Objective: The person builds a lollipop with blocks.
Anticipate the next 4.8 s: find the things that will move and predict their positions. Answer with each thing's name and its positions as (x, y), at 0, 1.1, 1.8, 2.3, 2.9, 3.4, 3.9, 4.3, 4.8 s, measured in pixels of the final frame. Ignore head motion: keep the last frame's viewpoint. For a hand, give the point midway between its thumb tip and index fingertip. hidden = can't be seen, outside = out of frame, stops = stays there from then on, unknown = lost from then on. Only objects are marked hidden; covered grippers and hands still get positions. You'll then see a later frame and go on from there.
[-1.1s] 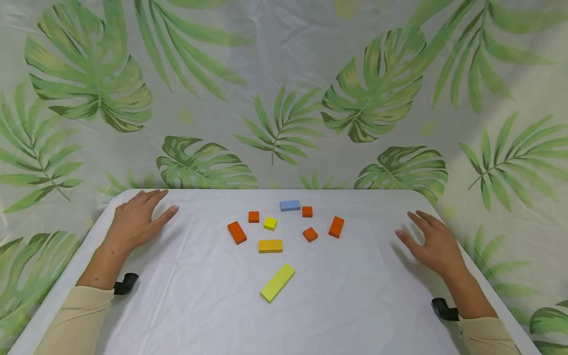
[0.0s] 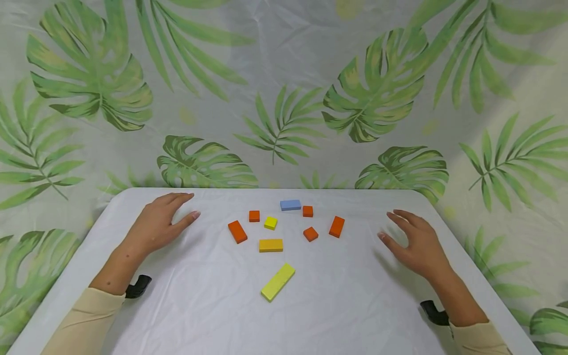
left hand: (201, 205) (218, 214) (234, 224) (244, 234) (262, 250) (268, 255) (277, 260) stops
right hand: (386, 225) (363, 233) (343, 245) (324, 258) (304, 273) (288, 286) (274, 298) stops

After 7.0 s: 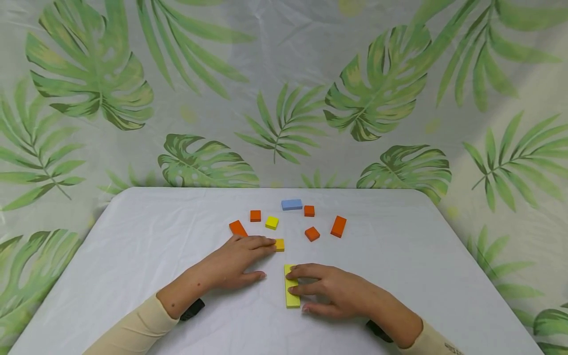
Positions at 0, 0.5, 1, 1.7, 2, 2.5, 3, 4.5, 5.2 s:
long lime-yellow block: (292, 285) (292, 285) (292, 285) (295, 276) stops
amber rectangular block: (272, 245) (272, 245) (272, 245) (272, 245) (272, 245) (272, 245) (274, 244) (288, 244) (292, 245)

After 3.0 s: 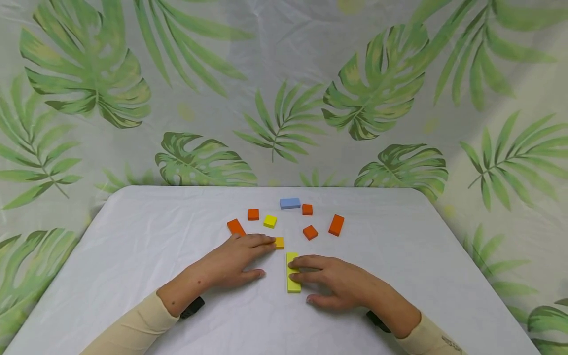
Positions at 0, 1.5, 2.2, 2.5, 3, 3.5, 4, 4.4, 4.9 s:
amber rectangular block: (272, 243) (287, 243) (290, 244) stops
left hand: (275, 258) (289, 256) (292, 257) unknown

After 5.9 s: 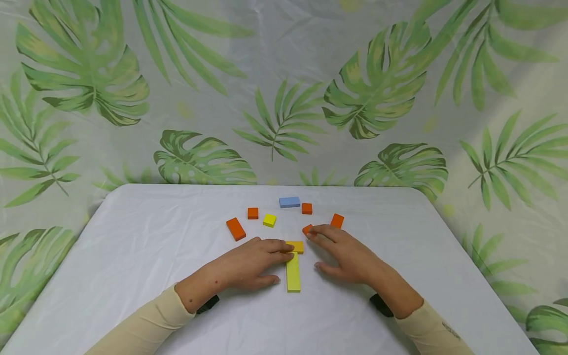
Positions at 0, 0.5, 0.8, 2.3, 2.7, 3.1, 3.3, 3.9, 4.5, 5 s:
small red-orange square block: (310, 231) (309, 231) (306, 232) (298, 233) stops
right hand: (315, 250) (315, 248) (313, 249) (303, 247) (302, 248) stops

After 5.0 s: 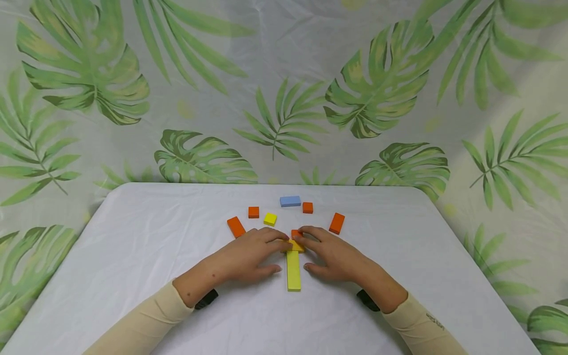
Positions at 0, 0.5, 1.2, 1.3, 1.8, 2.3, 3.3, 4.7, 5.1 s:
small yellow square block: (270, 219) (270, 219) (270, 219) (270, 219) (271, 219) (273, 222) (279, 227) (287, 238) (289, 241)
left hand: (289, 256) (279, 236) (276, 233) (276, 233) (276, 234) (280, 234) (287, 240) (294, 253) (295, 255)

